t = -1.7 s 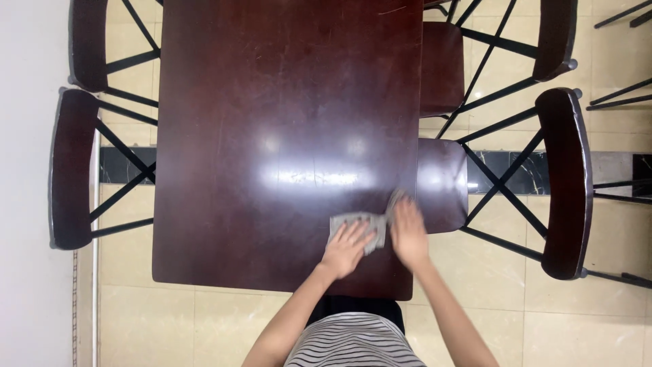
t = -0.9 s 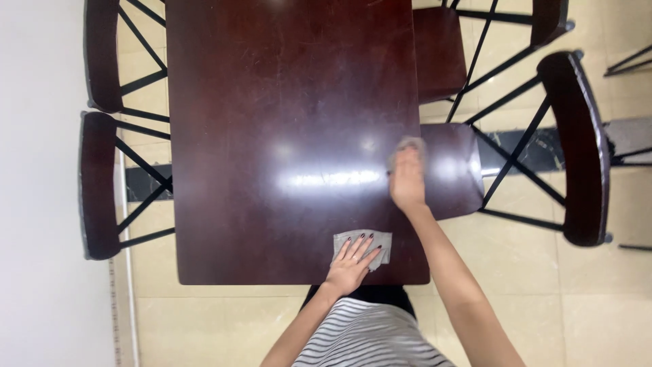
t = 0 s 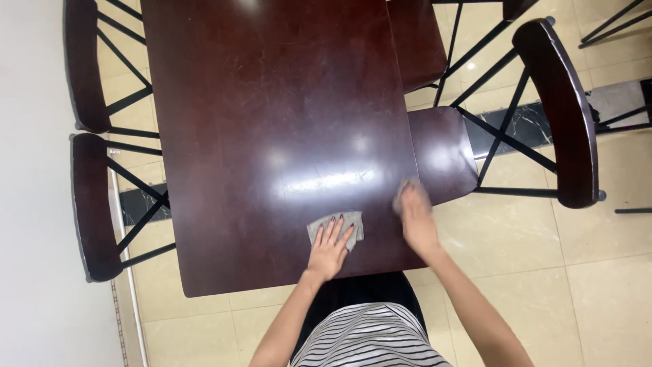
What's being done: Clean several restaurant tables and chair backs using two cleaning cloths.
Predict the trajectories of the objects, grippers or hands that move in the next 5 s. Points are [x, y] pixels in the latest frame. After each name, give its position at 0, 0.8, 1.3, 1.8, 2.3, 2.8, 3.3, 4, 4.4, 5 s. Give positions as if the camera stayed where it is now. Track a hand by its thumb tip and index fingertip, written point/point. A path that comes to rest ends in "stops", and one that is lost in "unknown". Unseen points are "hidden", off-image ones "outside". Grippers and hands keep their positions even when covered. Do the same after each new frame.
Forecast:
light gray cleaning cloth: [335, 229] [342, 227] [279, 263] [273, 257] [275, 265] [287, 267] [294, 261] [264, 273] [218, 280] [200, 281]
brownish gray cleaning cloth: [411, 198] [421, 205] [357, 242] [340, 253] [323, 259] [357, 267] [377, 269] [368, 269] [282, 280] [242, 294]
left hand: [346, 251]/[349, 227] [347, 251]/[356, 229] [287, 283]/[292, 262] [283, 278]/[287, 255] [282, 276]/[283, 260] [296, 292]/[288, 262] [295, 284]/[303, 268] [276, 290]/[277, 269] [229, 296]/[230, 276] [211, 297]/[214, 276]
right hand: [407, 216]/[406, 195] [421, 216]/[427, 196] [353, 262]/[351, 243] [338, 271]/[337, 254] [326, 278]/[323, 258] [357, 285]/[353, 267] [375, 266]/[391, 267] [367, 264]/[375, 265] [290, 275]/[301, 276] [249, 286]/[247, 291]

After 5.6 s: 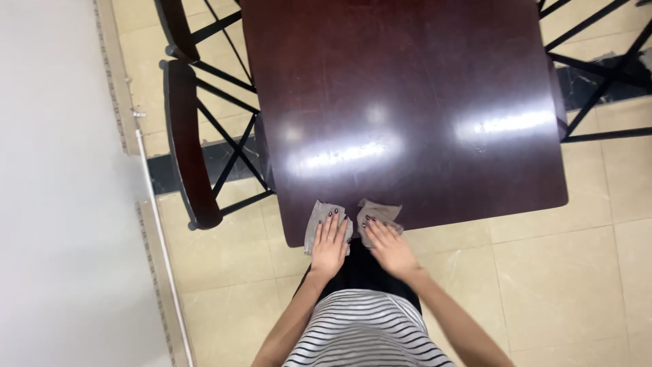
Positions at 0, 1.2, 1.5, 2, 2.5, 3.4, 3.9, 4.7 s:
light gray cleaning cloth: [328, 225] [284, 202] [269, 198] [262, 209] [165, 191] [184, 164] [184, 119] [172, 102]
brownish gray cleaning cloth: [378, 219] [342, 181] [306, 197] [278, 147] [253, 218] [174, 136] [178, 103] [170, 79]
left hand: [346, 240]/[343, 216] [299, 216]/[303, 191] [266, 212]/[281, 193] [257, 207]/[262, 195] [155, 192]/[159, 184] [181, 151]/[194, 149] [182, 112]/[193, 111] [169, 88]/[184, 93]
right hand: [379, 243]/[379, 218] [325, 195]/[331, 174] [298, 211]/[296, 190] [271, 165]/[273, 142] [259, 219]/[262, 211] [165, 148]/[183, 131] [165, 115]/[183, 102] [162, 83]/[181, 79]

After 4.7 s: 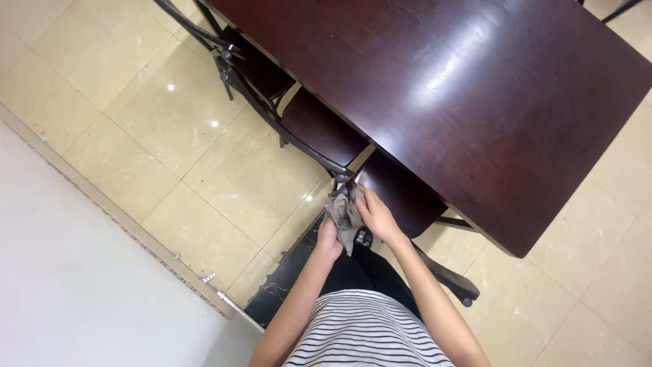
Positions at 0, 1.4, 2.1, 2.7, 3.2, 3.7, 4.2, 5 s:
light gray cleaning cloth: [343, 217] [348, 209] [377, 189] [369, 197] [369, 200] [367, 202] [366, 194] [304, 129]
brownish gray cleaning cloth: [358, 195] [418, 255] [473, 288] [457, 291] [424, 268] [403, 261] [379, 240] [349, 163]
left hand: [335, 208]/[344, 203] [343, 201]/[352, 197] [368, 202]/[373, 196] [367, 211]/[370, 202] [366, 212]/[371, 204] [365, 209]/[375, 201] [357, 200]/[370, 194] [295, 134]/[308, 123]
right hand: [359, 201]/[362, 188] [408, 251]/[406, 233] [462, 277]/[454, 277] [435, 274]/[459, 275] [431, 273]/[433, 269] [412, 260]/[412, 250] [386, 234]/[390, 221] [324, 154]/[335, 146]

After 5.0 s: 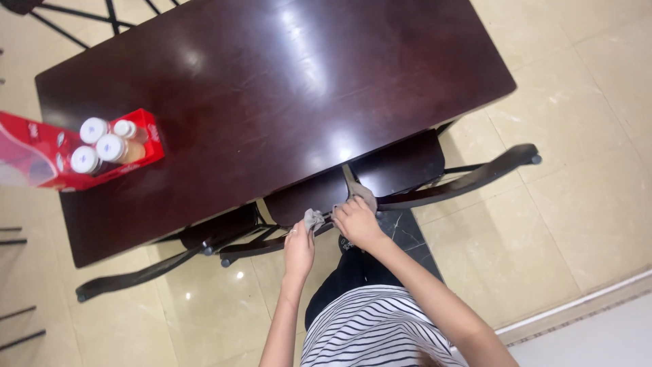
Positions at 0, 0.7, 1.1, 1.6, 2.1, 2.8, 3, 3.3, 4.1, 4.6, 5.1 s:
light gray cleaning cloth: [312, 220] [300, 224] [262, 232] [192, 267] [229, 267] [224, 265] [225, 264] [224, 264] [269, 242] [253, 252] [254, 251]
brownish gray cleaning cloth: [361, 198] [356, 209] [287, 239] [236, 251] [241, 250] [264, 240] [327, 219] [266, 240] [327, 224] [330, 225] [319, 234]
left hand: [312, 230]/[308, 214] [303, 234]/[294, 220] [263, 242]/[255, 228] [192, 273]/[186, 269] [228, 265]/[226, 256] [222, 263]/[220, 256] [223, 267]/[221, 260] [226, 269]/[220, 259] [264, 255]/[267, 239] [244, 263]/[247, 252] [244, 261]/[248, 250]
right hand: [342, 215]/[340, 202] [339, 219]/[334, 206] [286, 244]/[283, 232] [234, 250]/[243, 243] [236, 242]/[250, 239] [257, 239]/[264, 242] [302, 227]/[313, 229] [246, 254]/[251, 246] [336, 226]/[335, 218] [340, 230]/[339, 219] [333, 234]/[326, 219]

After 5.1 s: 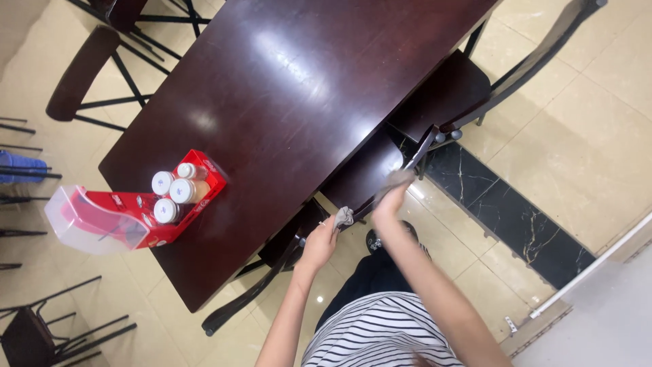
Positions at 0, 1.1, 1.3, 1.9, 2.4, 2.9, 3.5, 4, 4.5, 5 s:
light gray cleaning cloth: [342, 217] [277, 243] [240, 278] [208, 311] [208, 329] [209, 330] [211, 330] [198, 321] [197, 315] [212, 309]
brownish gray cleaning cloth: [395, 185] [352, 196] [285, 224] [272, 254] [247, 282] [221, 302] [223, 306] [216, 301] [280, 250] [269, 292]
left hand: [337, 230]/[337, 218] [275, 263]/[270, 243] [241, 297]/[232, 276] [208, 322]/[198, 313] [208, 334]/[200, 330] [207, 333]/[202, 328] [207, 333]/[205, 327] [197, 322]/[199, 319] [206, 318]/[205, 304] [215, 314]/[216, 303]
right hand: [409, 177]/[395, 168] [355, 189]/[349, 192] [290, 217]/[294, 216] [251, 271]/[263, 259] [248, 292]/[237, 287] [219, 311]/[216, 302] [218, 312]/[214, 300] [216, 315]/[214, 302] [272, 258]/[279, 242] [284, 275]/[271, 271]

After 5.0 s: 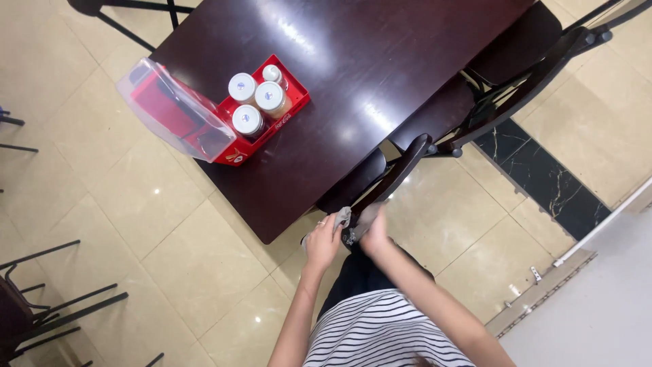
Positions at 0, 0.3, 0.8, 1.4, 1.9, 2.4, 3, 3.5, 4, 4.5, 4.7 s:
light gray cleaning cloth: [336, 221] [335, 230] [290, 239] [232, 201] [236, 196] [240, 170] [243, 170] [242, 177] stops
brownish gray cleaning cloth: [367, 219] [384, 210] [355, 252] [277, 188] [277, 142] [288, 153] [298, 179] [285, 168] [275, 146] [291, 168] [348, 152]
left hand: [340, 226]/[339, 216] [342, 230]/[339, 219] [288, 245]/[288, 239] [240, 206]/[250, 194] [246, 211]/[256, 195] [241, 192]/[251, 171] [245, 185]/[248, 160] [242, 193]/[248, 169] [232, 197]/[240, 172] stops
right hand: [386, 200]/[368, 198] [394, 191]/[374, 187] [364, 239]/[357, 235] [271, 193]/[275, 181] [274, 149]/[279, 130] [279, 162]/[286, 143] [284, 186]/[300, 169] [276, 178]/[288, 159] [270, 159]/[275, 138] [276, 176]/[295, 160] [328, 150]/[351, 149]

